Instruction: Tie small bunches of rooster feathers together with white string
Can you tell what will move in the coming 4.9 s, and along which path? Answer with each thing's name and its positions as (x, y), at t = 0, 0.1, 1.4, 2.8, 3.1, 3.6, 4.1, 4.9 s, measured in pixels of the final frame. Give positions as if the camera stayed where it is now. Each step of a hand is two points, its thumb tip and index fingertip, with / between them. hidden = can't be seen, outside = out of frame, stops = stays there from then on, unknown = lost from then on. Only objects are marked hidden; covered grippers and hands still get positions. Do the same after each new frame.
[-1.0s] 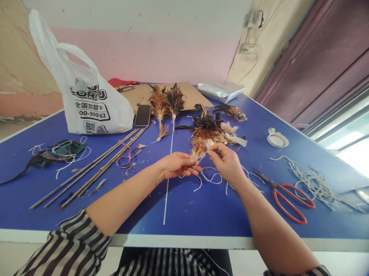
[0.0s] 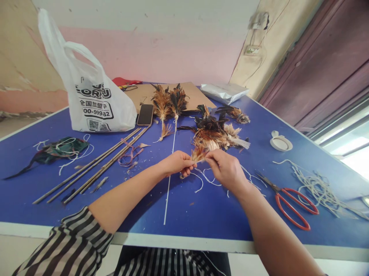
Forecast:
small brown feather bunch tied with white string: (198, 157) (197, 170) (206, 169) (200, 153) (195, 156) (192, 163) stops
left hand: (198, 164)/(197, 169) (198, 174)/(197, 179) (201, 172)/(201, 178) (195, 156)/(197, 157) (193, 158)/(195, 160) (194, 165)/(193, 167) (194, 157)/(194, 160) (195, 164)/(194, 162)
right hand: (208, 160)/(205, 161) (200, 166)/(197, 168) (206, 162)/(206, 164) (198, 162)/(196, 165) (198, 163)/(195, 164) (198, 163)/(195, 165) (197, 162)/(196, 165) (195, 160)/(197, 162)

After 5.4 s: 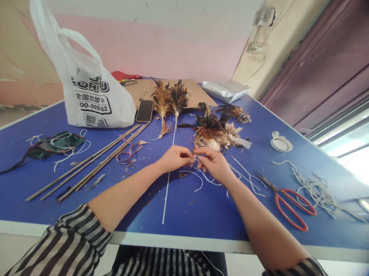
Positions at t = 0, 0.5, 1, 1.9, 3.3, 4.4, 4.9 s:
left hand: (195, 162)/(194, 162) (195, 162)/(194, 162) (194, 162)/(191, 159) (191, 158)/(195, 158) stops
right hand: (200, 157)/(194, 153) (198, 160)/(194, 159) (196, 166)/(195, 167) (197, 160)/(194, 158) (199, 155)/(197, 155) (205, 151)/(204, 152) (202, 157)/(201, 153)

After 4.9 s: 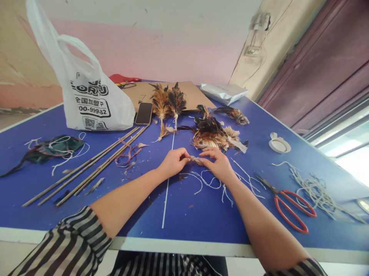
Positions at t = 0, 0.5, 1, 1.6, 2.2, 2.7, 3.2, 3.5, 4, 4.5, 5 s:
small brown feather bunch tied with white string: (197, 160) (196, 162) (191, 167) (196, 165) (191, 159) (162, 138) hidden hidden hidden hidden (162, 137)
small tuft of tan feathers: hidden hidden hidden hidden hidden hidden hidden hidden (152, 135) (142, 122) (181, 140)
left hand: (189, 160)/(189, 161) (186, 160)/(187, 161) (185, 158)/(185, 159) (185, 158)/(186, 159) (185, 154)/(185, 154) (157, 137)/(157, 137) (132, 147)/(134, 144) (134, 148)/(136, 149) (150, 139)/(148, 139) (147, 129)/(146, 127) (187, 149)/(186, 149)
right hand: (201, 159)/(200, 156) (200, 161)/(200, 163) (205, 149)/(211, 132) (204, 145)/(204, 137) (201, 147)/(206, 133) (200, 143)/(202, 134) (156, 148)/(156, 149) (158, 141)/(158, 144) (153, 142)/(152, 145) (153, 144)/(155, 148) (193, 140)/(196, 146)

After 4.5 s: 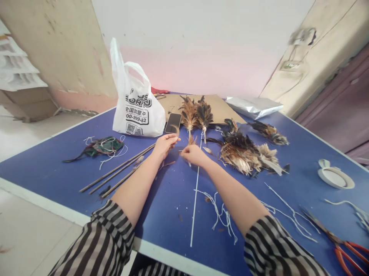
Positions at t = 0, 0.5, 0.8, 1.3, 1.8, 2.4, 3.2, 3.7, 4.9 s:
small tuft of tan feathers: (175, 132) (214, 155) (216, 159) (216, 165) (218, 169) (214, 163) stops
left hand: (179, 139)/(177, 137) (219, 165)/(219, 165) (219, 170)/(217, 168) (219, 175)/(218, 175) (222, 179)/(219, 178) (215, 172)/(212, 170) stops
right hand: (182, 154)/(184, 159) (229, 158)/(230, 163) (221, 160)/(221, 163) (225, 158)/(225, 159) (218, 162)/(218, 161) (265, 157)/(263, 147) (266, 168)/(264, 161) (267, 161)/(261, 155) (258, 164)/(252, 160)

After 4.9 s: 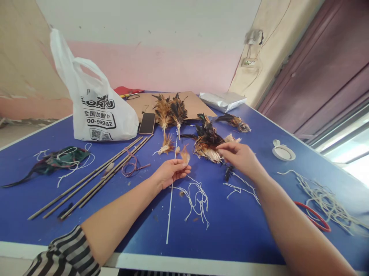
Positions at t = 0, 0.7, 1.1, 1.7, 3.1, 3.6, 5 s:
small tuft of tan feathers: (185, 156) (186, 158) (185, 158) (183, 157) (181, 154) (181, 154) (191, 162)
left hand: (187, 166)/(186, 165) (190, 166)/(193, 165) (191, 167)/(195, 164) (188, 163)/(190, 163) (186, 162)/(184, 162) (184, 161)/(183, 161) (191, 168)/(190, 166)
right hand: (221, 152)/(218, 149) (191, 166)/(190, 171) (193, 168)/(192, 167) (192, 172)/(194, 170) (215, 151)/(215, 151) (213, 158)/(217, 159) (191, 168)/(192, 170)

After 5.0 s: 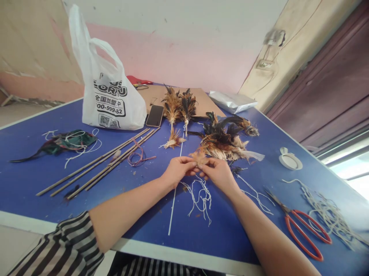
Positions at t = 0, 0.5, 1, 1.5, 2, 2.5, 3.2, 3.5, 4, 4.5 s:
small tuft of tan feathers: (198, 159) (199, 157) (201, 159) (199, 162) (201, 167) (190, 150) (192, 151) (191, 151) (197, 156) (196, 158)
black feather: (236, 170) (236, 170) (236, 170) (236, 170) (236, 170) (236, 170) (236, 170) (235, 164) (222, 149) (202, 146)
left hand: (198, 165)/(197, 163) (199, 165)/(198, 163) (199, 164)/(197, 163) (200, 170)/(199, 171) (200, 176)/(199, 179) (193, 160)/(193, 159) (195, 163)/(196, 162) (195, 162)/(195, 162) (201, 167)/(202, 168) (201, 167)/(202, 167)
right hand: (199, 165)/(199, 167) (199, 164)/(201, 166) (201, 166)/(199, 161) (201, 167)/(200, 167) (202, 174)/(199, 173) (214, 158)/(214, 158) (245, 164)/(241, 163) (248, 169)/(246, 172) (214, 164)/(213, 165) (202, 165)/(201, 166)

